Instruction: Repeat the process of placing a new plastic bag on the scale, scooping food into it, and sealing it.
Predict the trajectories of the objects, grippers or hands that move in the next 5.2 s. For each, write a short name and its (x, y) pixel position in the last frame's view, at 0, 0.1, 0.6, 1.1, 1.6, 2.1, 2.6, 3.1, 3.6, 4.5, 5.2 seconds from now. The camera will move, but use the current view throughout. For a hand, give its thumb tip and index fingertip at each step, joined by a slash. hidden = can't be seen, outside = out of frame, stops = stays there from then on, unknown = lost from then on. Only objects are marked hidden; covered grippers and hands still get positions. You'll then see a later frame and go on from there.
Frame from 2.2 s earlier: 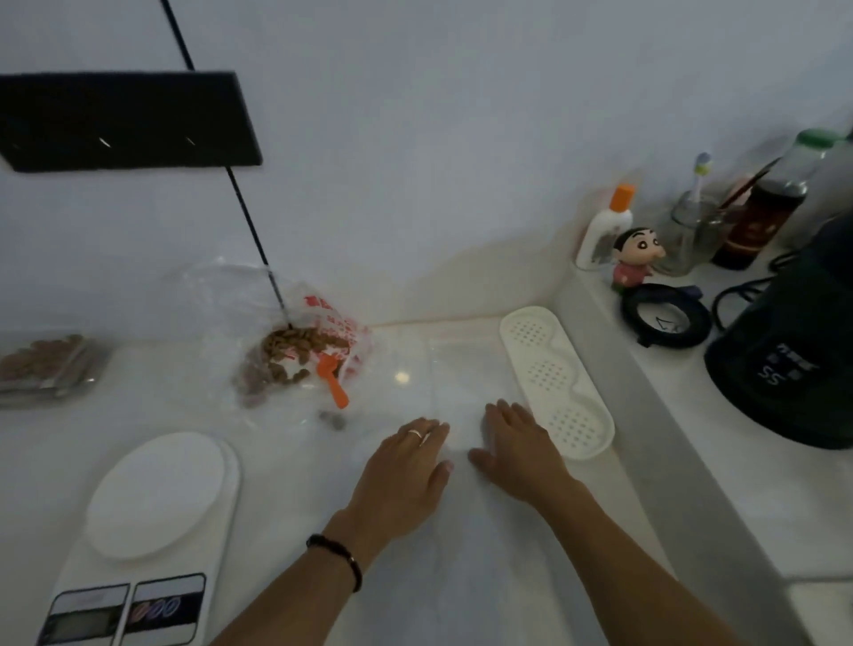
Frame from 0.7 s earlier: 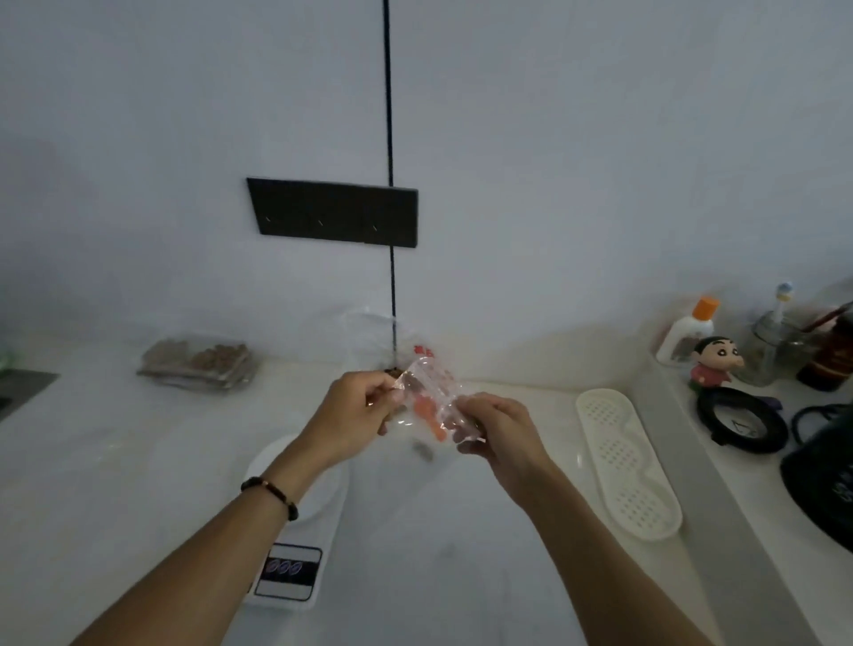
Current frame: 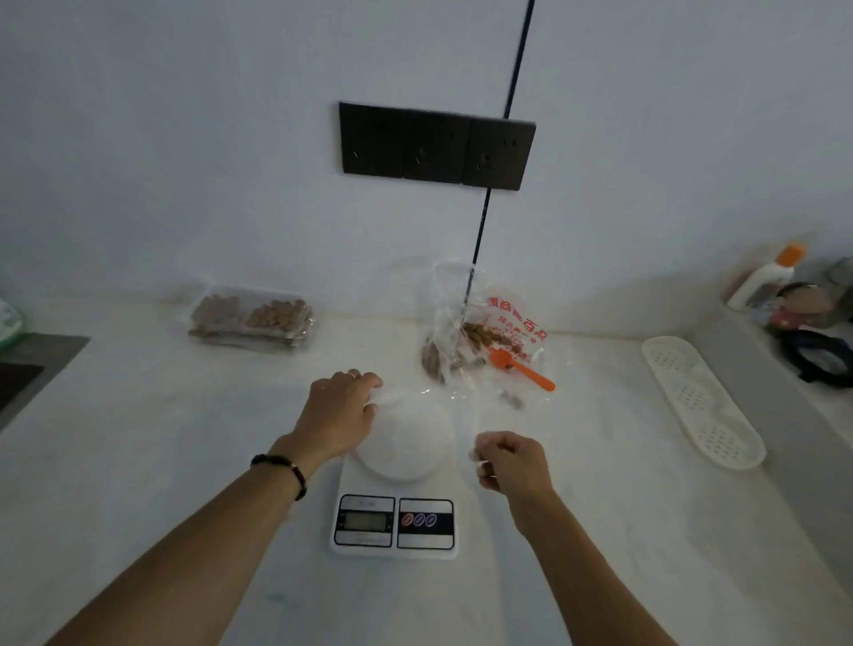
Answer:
small clear zip bag: (418, 426) (415, 429) (412, 432) (412, 432) (412, 432) (412, 432) (412, 432) (412, 432) (412, 432) (438, 366) (459, 431)
orange plastic spoon: (520, 368) (520, 368) (520, 368) (520, 368) (520, 368) (520, 368) (520, 368) (520, 368) (520, 368) (512, 352) (501, 353)
left hand: (374, 398)/(380, 378) (363, 401)/(377, 384) (353, 402)/(358, 371) (330, 522)/(320, 477) (332, 574)/(320, 516) (339, 566)/(325, 513) (340, 572)/(328, 511) (347, 541)/(332, 490) (403, 426)/(394, 383) (462, 346)/(457, 328) (476, 455)/(484, 386)
right hand: (482, 448)/(473, 449) (475, 450)/(466, 450) (480, 442)/(496, 432) (447, 533)/(456, 497) (438, 581)/(447, 534) (434, 564)/(442, 530) (432, 560)/(436, 536) (442, 537)/(455, 501) (484, 430)/(499, 403) (539, 363)/(527, 359) (519, 359)/(519, 352)

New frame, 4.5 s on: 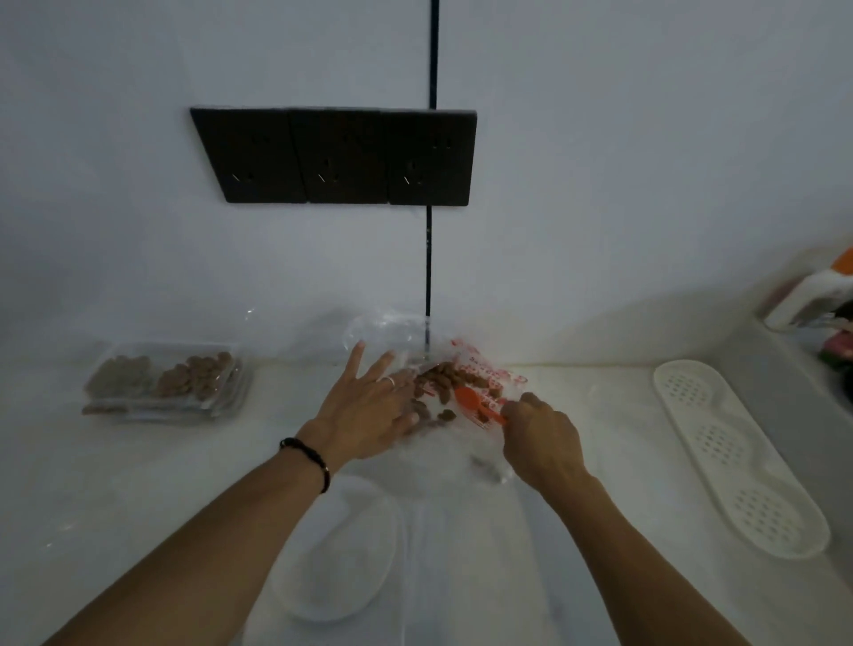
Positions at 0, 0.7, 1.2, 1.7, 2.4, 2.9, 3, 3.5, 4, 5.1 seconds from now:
small clear zip bag: (397, 424) (418, 521) (415, 533) (417, 503) (391, 462) (383, 450) (383, 447) (379, 423) (376, 412) (367, 419)
orange plastic spoon: (485, 406) (466, 415) (477, 449) (434, 433) (473, 406) (446, 420) (465, 399) (482, 382) (480, 384) (464, 383)
left hand: (417, 410)/(414, 379) (424, 587)/(443, 468) (414, 616)/(437, 467) (439, 561)/(431, 424) (419, 492)/(414, 411) (409, 471)/(398, 398) (411, 467)/(400, 390) (412, 440)/(409, 346) (397, 431)/(409, 367) (402, 430)/(387, 344)
right hand: (518, 423)/(505, 414) (488, 426)/(491, 411) (497, 473)/(500, 467) (423, 494)/(437, 508) (491, 414)/(488, 426) (467, 418)/(467, 425) (488, 407)/(486, 410) (507, 386)/(489, 384) (504, 386)/(488, 381) (504, 403)/(486, 389)

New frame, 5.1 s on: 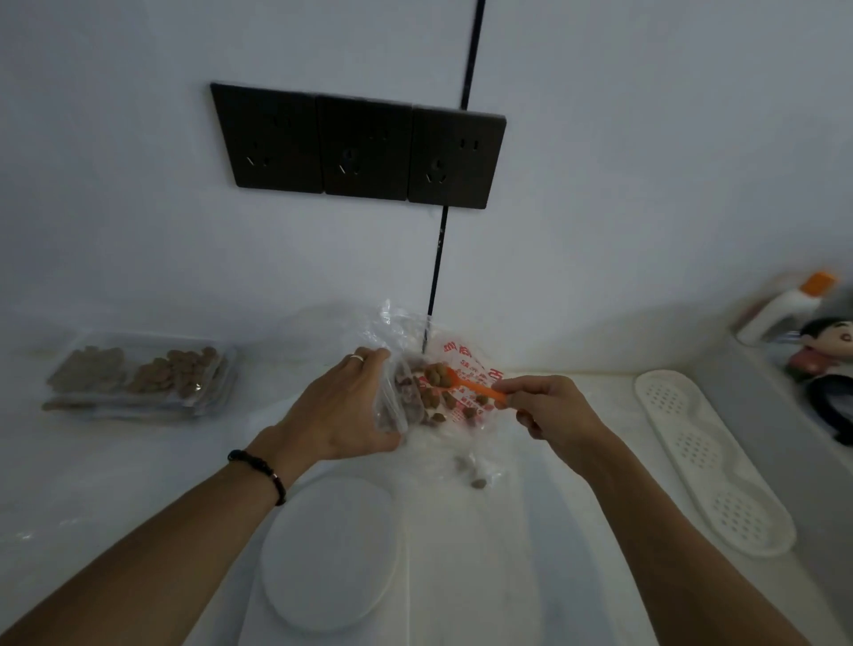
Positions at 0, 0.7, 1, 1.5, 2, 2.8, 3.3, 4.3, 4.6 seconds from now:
small clear zip bag: (367, 420) (381, 425) (370, 436) (350, 428) (334, 425) (341, 432) (355, 430) (320, 430) (316, 426)
orange plastic spoon: (469, 385) (460, 384) (444, 391) (476, 424) (442, 404) (457, 391) (425, 385) (449, 401) (413, 391)
left hand: (409, 431)/(394, 343) (445, 420)/(409, 337) (442, 419)/(408, 341) (404, 428)/(377, 344) (385, 426)/(364, 340) (398, 431)/(376, 348) (427, 411)/(392, 327) (369, 432)/(360, 344) (363, 428)/(353, 343)
right hand: (508, 406)/(491, 392) (502, 377)/(472, 375) (489, 385)/(459, 385) (502, 411)/(497, 425) (466, 397)/(462, 400) (492, 418)/(478, 404) (469, 378)/(436, 386) (478, 404)/(457, 408) (438, 402)/(416, 396)

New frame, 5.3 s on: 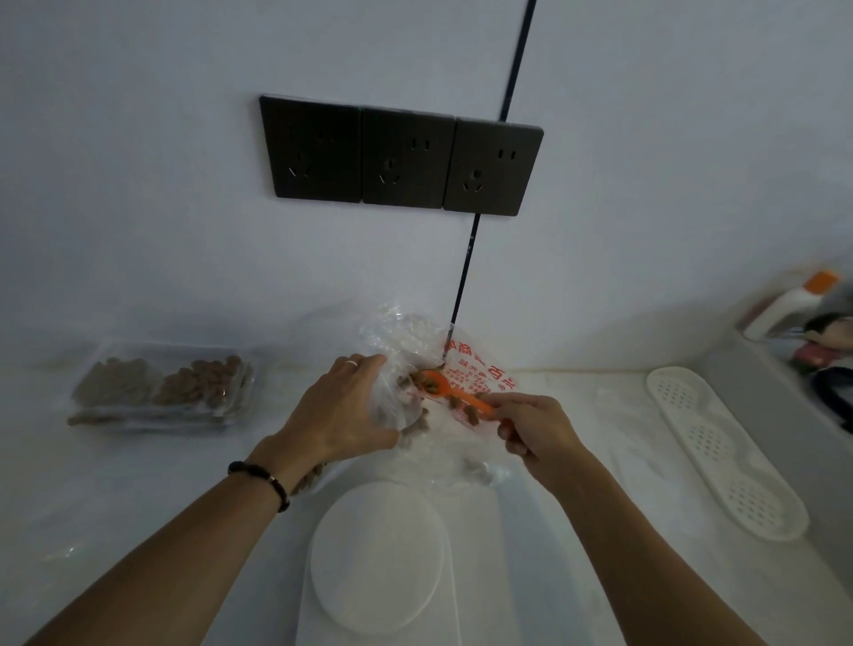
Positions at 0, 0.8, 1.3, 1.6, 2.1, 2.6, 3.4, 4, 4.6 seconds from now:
small clear zip bag: (360, 430) (363, 431) (351, 427) (345, 429) (340, 427) (368, 428) (369, 423) (345, 428) (350, 429)
orange plastic spoon: (457, 394) (472, 388) (440, 414) (430, 407) (424, 389) (460, 379) (475, 398) (420, 394) (443, 399)
left hand: (415, 432)/(387, 354) (424, 424)/(386, 346) (407, 435)/(379, 352) (391, 432)/(371, 358) (389, 430)/(366, 353) (416, 421)/(387, 346) (416, 412)/(384, 343) (391, 420)/(364, 349) (394, 419)/(368, 349)
right hand: (496, 422)/(481, 407) (515, 388)/(491, 385) (465, 405)/(458, 413) (455, 407)/(446, 413) (448, 407)/(433, 392) (508, 404)/(487, 392) (509, 405)/(494, 408) (448, 413)/(430, 417) (479, 426)/(458, 410)

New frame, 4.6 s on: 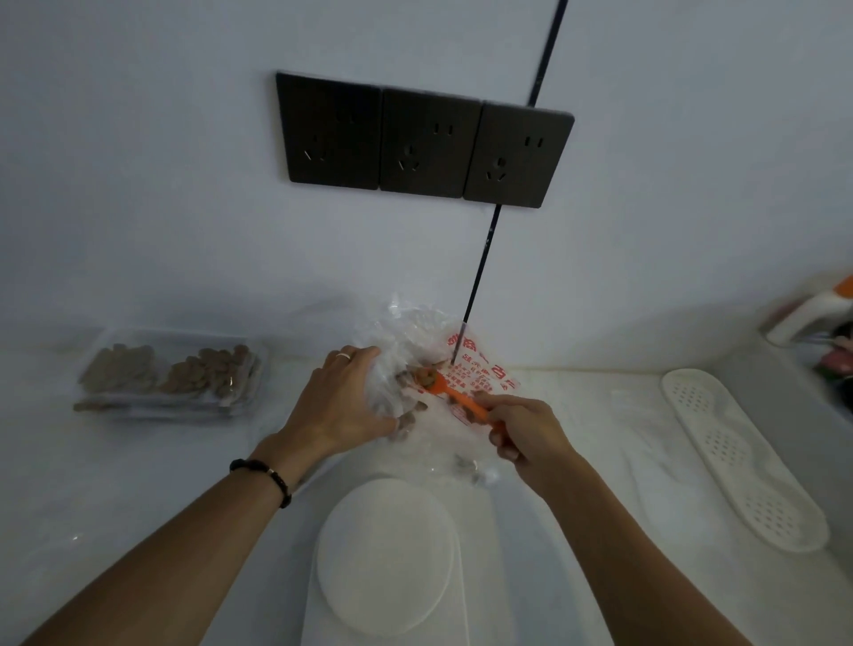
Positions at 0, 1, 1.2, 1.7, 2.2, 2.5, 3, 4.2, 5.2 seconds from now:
small clear zip bag: (360, 424) (367, 431) (357, 428) (340, 428) (328, 428) (322, 429) (352, 424) (361, 437) (402, 486)
orange plastic spoon: (456, 396) (494, 402) (466, 417) (442, 431) (413, 404) (403, 404) (455, 376) (488, 393) (489, 403)
left hand: (406, 415)/(380, 342) (428, 421)/(389, 350) (417, 424)/(382, 351) (381, 428)/(359, 356) (368, 429)/(346, 354) (372, 432)/(341, 354) (389, 421)/(365, 344) (420, 438)/(396, 352) (481, 534)/(467, 378)
right hand: (491, 424)/(471, 408) (535, 400)/(508, 394) (500, 410)/(475, 410) (476, 413)/(472, 427) (445, 411)/(425, 408) (435, 419)/(417, 409) (508, 401)/(487, 391) (529, 400)/(513, 395) (499, 452)/(468, 441)

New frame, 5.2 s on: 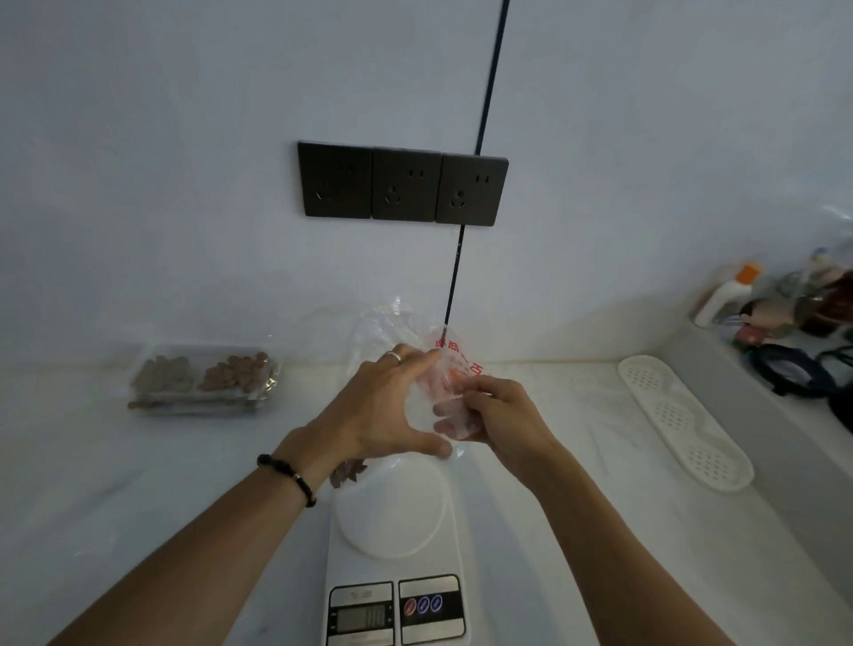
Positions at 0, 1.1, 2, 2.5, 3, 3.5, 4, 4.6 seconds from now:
small clear zip bag: (400, 429) (396, 507) (396, 507) (396, 507) (433, 499) (394, 453) (377, 440) (367, 433)
left hand: (458, 449)/(444, 347) (360, 611)/(339, 530) outside/(313, 613) outside/(363, 553) (421, 504)/(419, 458) (412, 381)/(414, 388) (371, 341)/(377, 363) (353, 342)/(358, 356)
right hand: (471, 401)/(448, 394) (488, 552)/(502, 506) (459, 634)/(475, 556) (474, 578)/(494, 517) (480, 493)/(501, 466) (433, 392)/(427, 395) (393, 353)/(389, 360) (385, 344)/(387, 357)

